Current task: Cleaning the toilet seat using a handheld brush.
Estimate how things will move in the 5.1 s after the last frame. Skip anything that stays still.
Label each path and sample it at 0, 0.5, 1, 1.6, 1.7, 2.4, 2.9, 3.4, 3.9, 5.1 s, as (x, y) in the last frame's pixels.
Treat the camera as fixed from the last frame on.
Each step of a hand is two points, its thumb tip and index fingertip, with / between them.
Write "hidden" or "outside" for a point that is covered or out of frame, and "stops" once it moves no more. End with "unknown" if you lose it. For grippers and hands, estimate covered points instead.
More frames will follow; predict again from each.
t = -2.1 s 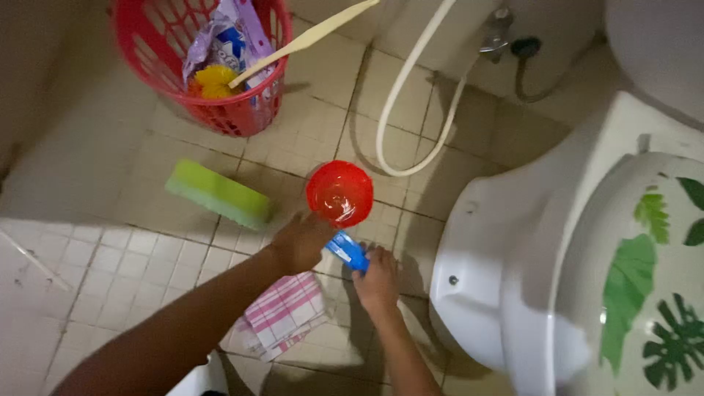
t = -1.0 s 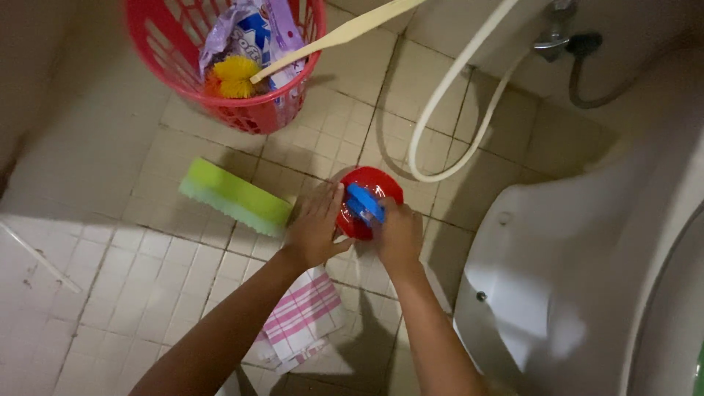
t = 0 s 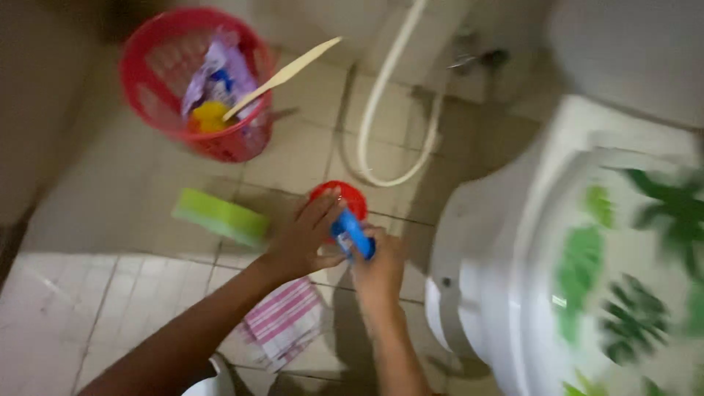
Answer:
blue handheld scrub brush: (353, 234) (559, 348) (644, 363) (667, 368) (657, 383) (639, 356) (685, 376) (679, 329) (657, 352) (622, 335)
left hand: (345, 253)/(337, 196) (534, 395)/(589, 307) outside/(687, 370) outside outside/(695, 370) (632, 391)/(686, 348) outside (671, 364)/outside (639, 377)/(702, 341) (617, 368)/(676, 325)
right hand: (352, 242)/(365, 236) (553, 364)/(583, 349) (629, 362)/(654, 343) (658, 371)/(690, 347) (643, 388)/(685, 357) (613, 369)/(672, 327) (645, 385)/outside (644, 345)/outside (625, 359)/(693, 316) (596, 347)/(660, 300)

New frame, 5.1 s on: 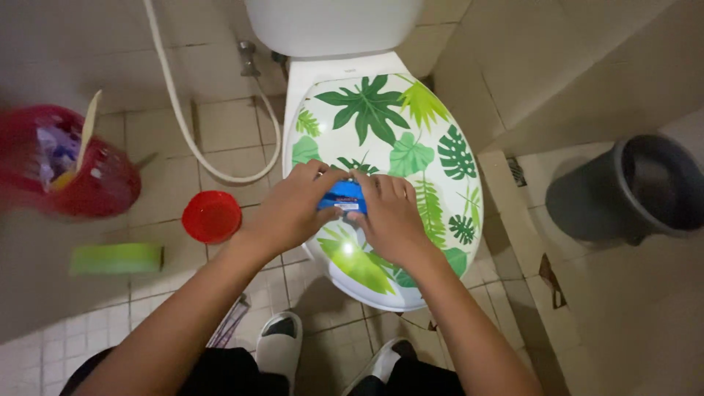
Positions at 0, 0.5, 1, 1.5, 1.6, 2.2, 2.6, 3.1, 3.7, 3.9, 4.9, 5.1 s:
blue handheld scrub brush: (343, 198) (373, 209) (414, 202) (407, 227) (410, 220) (380, 210) (371, 211) (357, 222) (346, 219) (347, 208) (378, 249) (390, 238)
left hand: (340, 217)/(348, 176) (366, 226)/(378, 186) (406, 222)/(418, 184) (400, 245)/(416, 209) (404, 238)/(419, 203) (377, 230)/(387, 190) (367, 230)/(369, 185) (349, 241)/(358, 191) (342, 238)/(349, 192) (345, 229)/(351, 188) (374, 266)/(383, 228) (386, 257)/(397, 221)
right hand: (352, 216)/(358, 169) (378, 228)/(388, 185) (411, 222)/(426, 181) (407, 246)/(422, 205) (409, 241)/(423, 202) (384, 228)/(395, 183) (379, 226)/(391, 175) (366, 242)/(373, 200) (359, 236)/(364, 196) (356, 226)/(363, 189) (388, 264)/(395, 229) (396, 256)/(406, 221)

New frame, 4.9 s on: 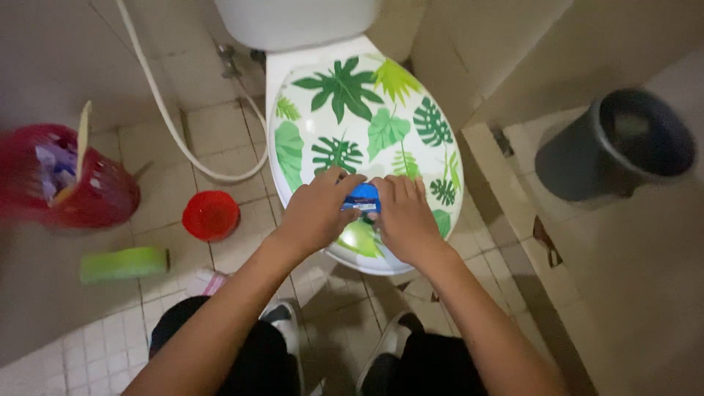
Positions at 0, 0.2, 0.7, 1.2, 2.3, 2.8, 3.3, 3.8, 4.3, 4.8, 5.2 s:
blue handheld scrub brush: (362, 199) (372, 187) (389, 187) (411, 197) (410, 189) (404, 193) (401, 192) (371, 191) (356, 204) (357, 208) (361, 195)
left hand: (359, 215)/(364, 177) (369, 204)/(375, 168) (388, 204)/(397, 165) (407, 213)/(417, 178) (406, 207)/(414, 175) (400, 208)/(406, 177) (400, 210)/(407, 178) (370, 208)/(376, 174) (354, 221)/(360, 186) (356, 225)/(363, 189) (357, 213)/(361, 178)
right hand: (374, 214)/(377, 179) (381, 206)/(385, 169) (398, 205)/(408, 169) (415, 216)/(425, 179) (414, 210)/(423, 173) (410, 212)/(418, 177) (406, 215)/(414, 178) (380, 211)/(386, 170) (364, 220)/(370, 182) (366, 224)/(374, 187) (368, 214)/(372, 179)

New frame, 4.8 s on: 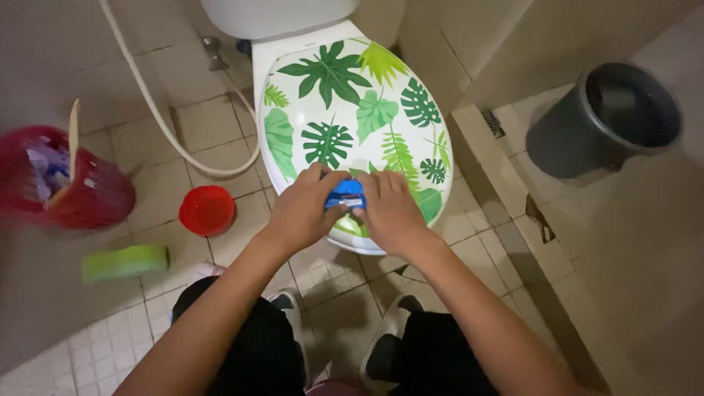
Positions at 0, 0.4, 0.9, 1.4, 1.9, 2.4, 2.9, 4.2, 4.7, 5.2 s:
blue handheld scrub brush: (347, 195) (350, 183) (336, 174) (334, 178) (329, 175) (333, 190) (336, 205) (366, 182) (365, 191) (371, 183)
left hand: (345, 211)/(350, 176) (346, 200)/(348, 165) (338, 195)/(342, 159) (323, 185)/(319, 156) (298, 172)/(302, 136) (319, 175)/(313, 139) (320, 180)/(317, 148) (339, 188)/(345, 163) (341, 188)/(345, 161) (350, 187)/(351, 156)
right hand: (356, 211)/(362, 174) (358, 202)/(360, 167) (355, 195)/(350, 162) (349, 198)/(342, 157) (349, 191)/(337, 148) (349, 204)/(341, 164) (357, 220)/(348, 180) (379, 201)/(375, 155) (385, 203)/(377, 161) (387, 199)/(385, 156)

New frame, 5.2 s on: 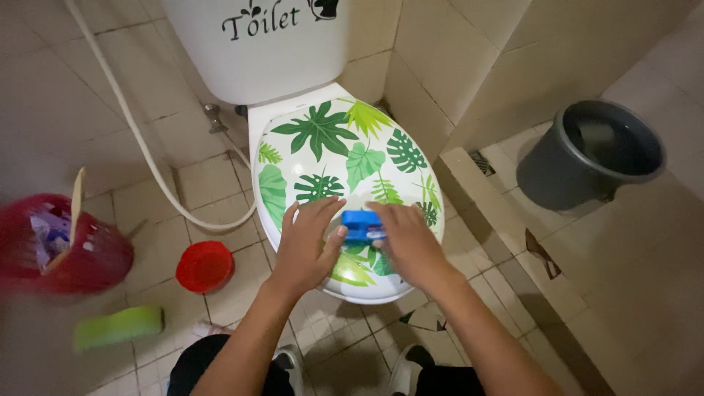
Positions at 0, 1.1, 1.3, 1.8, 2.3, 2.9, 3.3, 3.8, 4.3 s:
blue handheld scrub brush: (364, 227) (383, 226) (395, 215) (388, 226) (377, 249) (391, 218) (378, 235) (371, 244) (409, 218)
left hand: (342, 232)/(342, 203) (363, 232)/(363, 203) (365, 232)/(366, 205) (358, 231)/(357, 202) (363, 228)/(365, 199) (363, 225)/(367, 199) (357, 222)/(362, 196) (351, 226)/(356, 200) (369, 237)/(368, 199)
right hand: (380, 241)/(375, 200) (398, 242)/(397, 200) (404, 237)/(402, 196) (400, 245)/(399, 204) (389, 266)/(385, 223) (402, 242)/(402, 199) (393, 253)/(393, 210) (387, 264)/(388, 219) (412, 243)/(415, 199)

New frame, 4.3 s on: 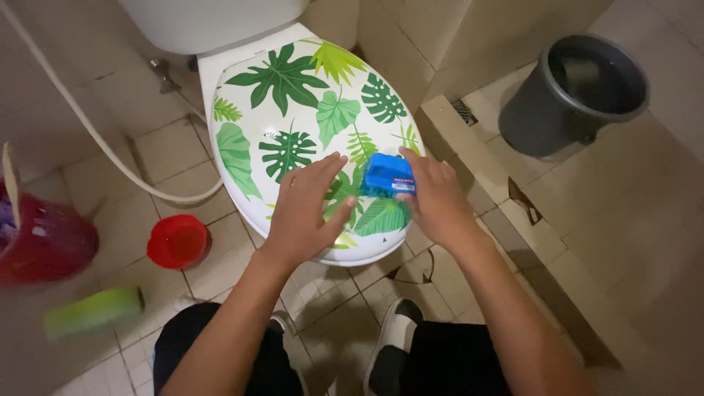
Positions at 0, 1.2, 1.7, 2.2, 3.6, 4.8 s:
blue handheld scrub brush: (391, 176) (391, 163) (392, 175) (388, 185) (363, 165) (283, 166)
left hand: (347, 200)/(343, 158) (379, 186)/(384, 137) (374, 193)/(386, 152) (368, 202)/(382, 161) (351, 186)/(355, 144) (272, 186)/(262, 138)
right hand: (395, 202)/(395, 154) (403, 185)/(408, 133) (414, 198)/(406, 153) (405, 210)/(407, 155) (385, 184)/(383, 129) (314, 181)/(295, 129)

